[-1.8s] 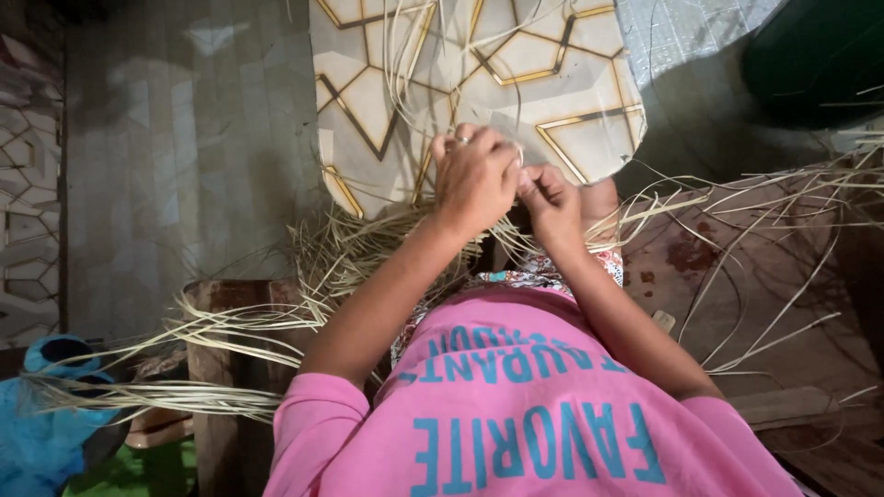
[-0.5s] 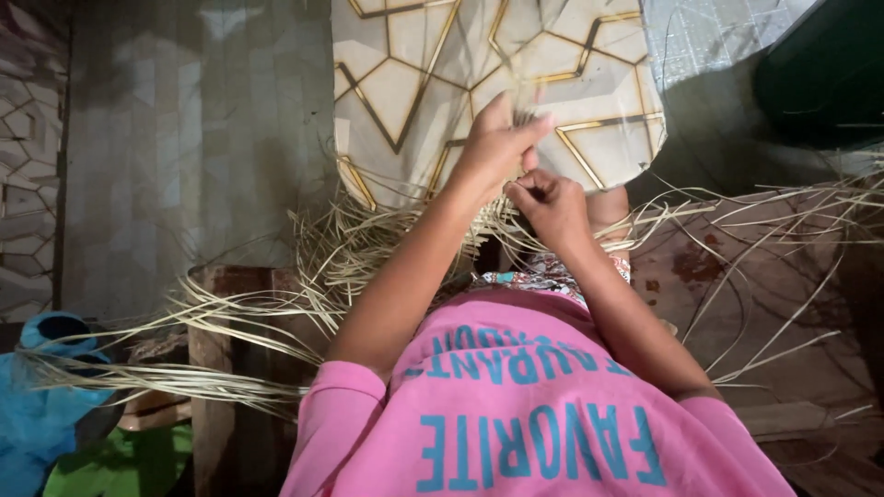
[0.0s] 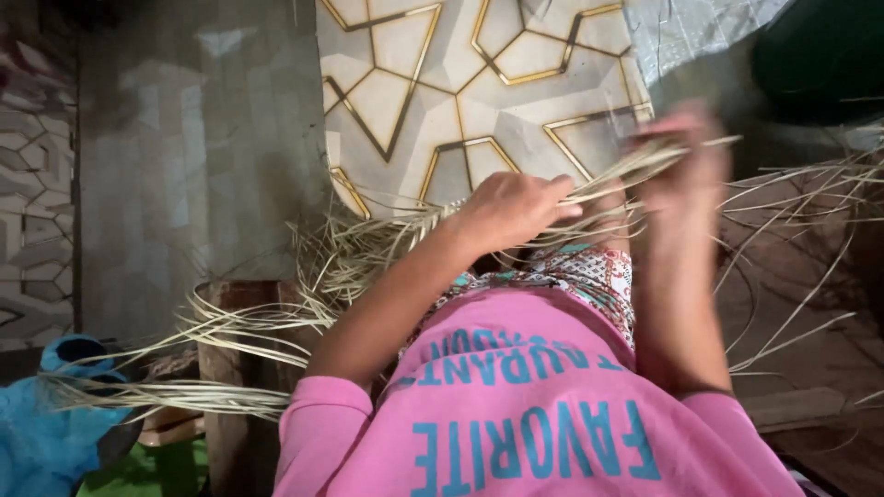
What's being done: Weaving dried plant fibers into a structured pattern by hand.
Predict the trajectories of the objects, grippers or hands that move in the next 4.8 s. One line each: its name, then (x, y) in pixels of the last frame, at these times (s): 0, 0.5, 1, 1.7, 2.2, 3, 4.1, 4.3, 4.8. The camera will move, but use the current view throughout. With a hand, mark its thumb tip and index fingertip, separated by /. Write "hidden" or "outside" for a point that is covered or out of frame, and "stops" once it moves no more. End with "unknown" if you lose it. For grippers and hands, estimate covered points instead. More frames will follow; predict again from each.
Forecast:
partly woven straw piece with loose fiber ends: (442, 224) (495, 199) (442, 187) (458, 174) (467, 169) (475, 179) (473, 129) (466, 129) (460, 125)
left hand: (575, 211)/(556, 194) (529, 95)/(531, 86) (400, 45)/(417, 58) (472, 112)/(443, 122) (455, 82)/(444, 102) (455, 97)/(438, 112) (441, 46)/(417, 55) (442, 47)/(427, 59) (438, 45)/(426, 60)
right hand: (680, 114)/(671, 136) (784, 41)/(782, 39) (441, 230)/(438, 193) (509, 139)/(514, 134) (485, 238)/(506, 198) (514, 219)/(513, 227) (512, 177)/(511, 166) (500, 174)/(501, 149) (503, 181)/(498, 153)

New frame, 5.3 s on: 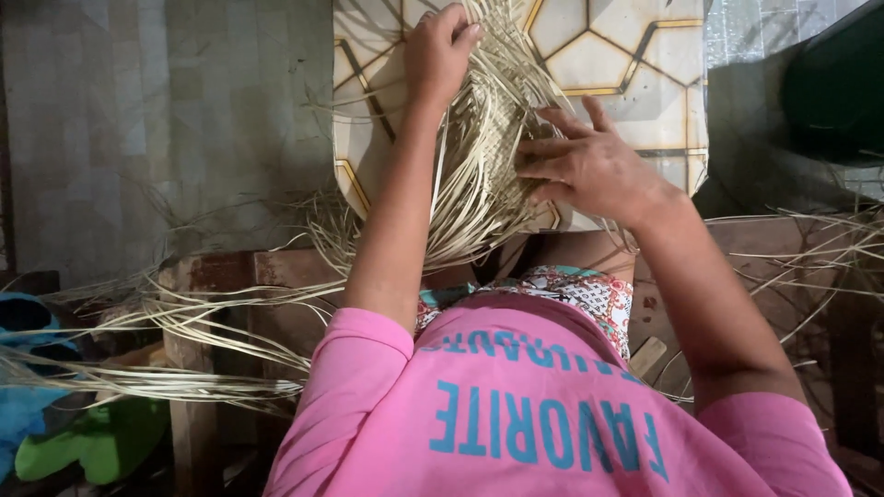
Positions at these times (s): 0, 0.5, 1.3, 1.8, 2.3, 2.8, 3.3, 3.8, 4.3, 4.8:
partly woven straw piece with loose fiber ends: (490, 138) (489, 143) (484, 143) (487, 153) (469, 209) (515, 213) (517, 192) (525, 178) (516, 195) (539, 205)
left hand: (479, 27)/(460, 44) (476, 27)/(466, 41) (480, 24)/(464, 39) (481, 33)/(469, 51) (528, 111)/(494, 76) (562, 118)/(562, 107) (564, 99)/(561, 93) (552, 89)/(543, 109) (490, 314)/(485, 314) (537, 292)/(533, 296)
right hand: (533, 198)/(514, 174) (531, 197)/(493, 89) (526, 195)/(489, 77) (527, 204)/(490, 87) (524, 279)/(493, 181) (572, 132)/(579, 107) (551, 133)/(575, 124) (573, 111)/(577, 120) (566, 107)/(581, 124) (602, 133)/(601, 131)

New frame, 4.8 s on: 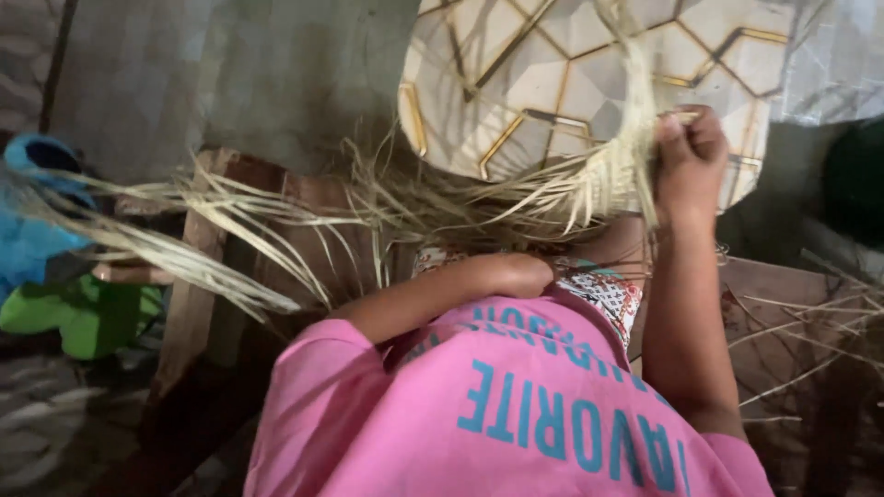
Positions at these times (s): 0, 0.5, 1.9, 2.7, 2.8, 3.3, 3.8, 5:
partly woven straw piece with loose fiber ends: (587, 179) (563, 199) (546, 169) (525, 182) (522, 180) (541, 187) (532, 179) (530, 181)
thin bunch of split straw strands: (249, 224) (249, 224) (249, 224) (249, 224) (249, 224) (274, 260) (304, 267) (239, 213)
left hand: (551, 278)/(546, 283) (498, 242)/(492, 239) (546, 184)/(551, 166) (294, 330)/(302, 330) (289, 346)/(300, 347) (305, 332)/(303, 328) (392, 314)/(371, 320) (401, 260)/(388, 237)
right hand: (671, 119)/(670, 118) (608, 162)/(606, 166) (582, 156)/(578, 134) (547, 178)/(536, 161) (546, 180)/(536, 162) (569, 183)/(560, 174) (562, 192)/(548, 177) (557, 192)/(544, 182)

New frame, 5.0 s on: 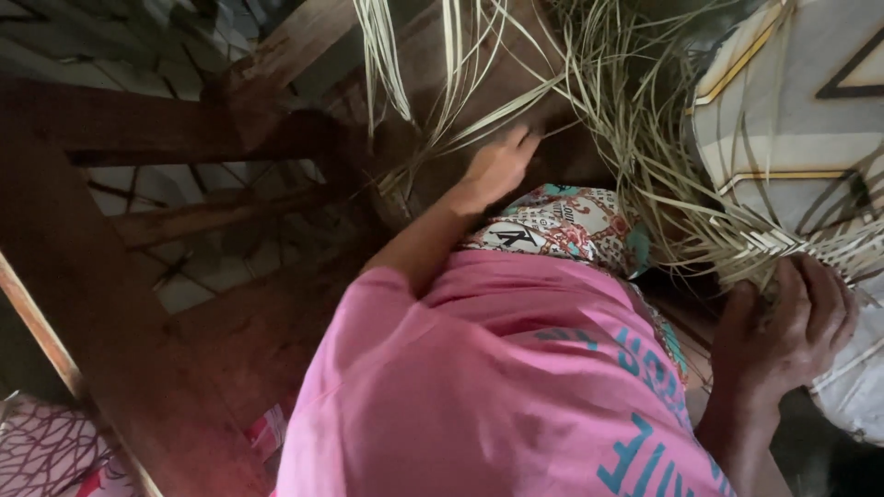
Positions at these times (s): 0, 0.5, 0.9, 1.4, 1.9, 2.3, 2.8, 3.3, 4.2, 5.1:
partly woven straw piece with loose fiber ends: (767, 246) (768, 249) (763, 243) (765, 243) (780, 255) (764, 252) (771, 257) (794, 273) (759, 291) (754, 295)
left hand: (523, 159)/(536, 128) outside unknown
right hand: (778, 283)/(781, 263) (775, 278)/(780, 263) (772, 277)/(778, 261) (754, 274)/(780, 267) (768, 278)/(816, 277) (767, 280)/(769, 282) (758, 270)/(753, 276) (784, 284)/(786, 290) (585, 115)/(632, 67) (648, 110)/(658, 102)

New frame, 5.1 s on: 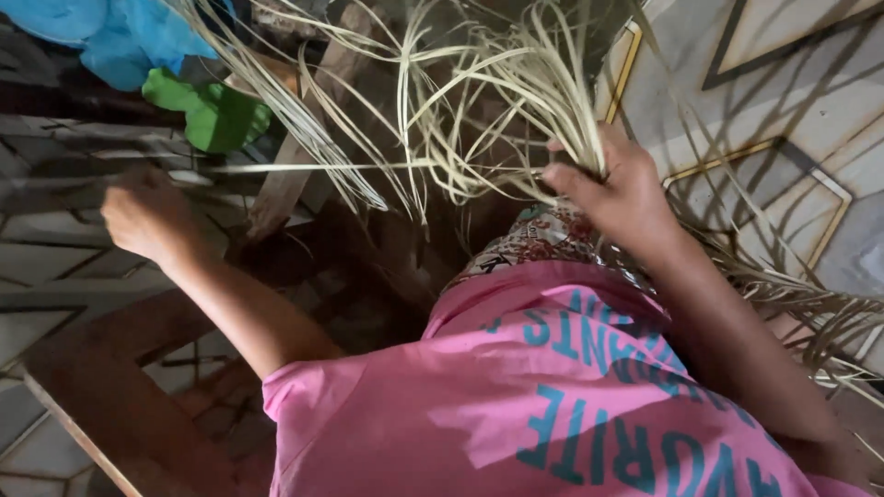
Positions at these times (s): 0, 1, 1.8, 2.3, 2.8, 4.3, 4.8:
partly woven straw piece with loose fiber ends: (746, 283) (780, 277) (773, 295) (747, 287) (744, 279) (788, 294) (788, 294)
thin bunch of split straw strands: (407, 117) (407, 117) (407, 117) (407, 117) (407, 117) (445, 103) (561, 76)
left hand: (135, 187)/(151, 185) (377, 188)/(402, 137) (639, 68)/(567, 130) (573, 28)/(619, 49) (521, 26)/(514, 44) (447, 34)/(437, 52) (538, 27)/(531, 45)
right hand: (549, 170)/(560, 154) (780, 114)/(775, 101) (609, 195)/(597, 153) (584, 201)/(571, 208) (647, 130)/(658, 117) (604, 159)/(630, 103) (619, 188)/(610, 185)

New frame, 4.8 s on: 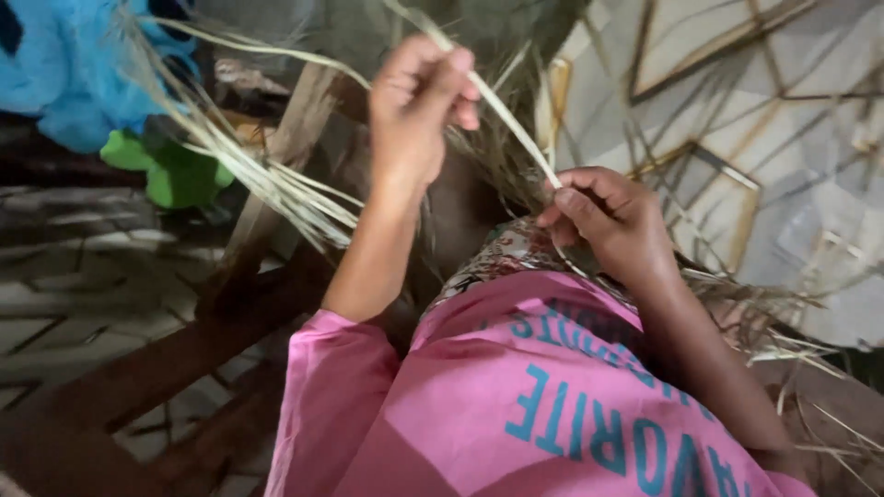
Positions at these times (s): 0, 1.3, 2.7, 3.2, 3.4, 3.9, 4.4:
thin bunch of split straw strands: (490, 99) (845, 236) (860, 256) outside (863, 273) (843, 242) outside
left hand: (465, 60)/(461, 75) (861, 300)/(875, 301) outside outside/(856, 430) outside/(880, 462) (876, 386)/outside (838, 450)/(813, 448)
right hand: (558, 193)/(551, 192) (778, 320)/(831, 295) (805, 376)/(836, 380) outside outside outside outside

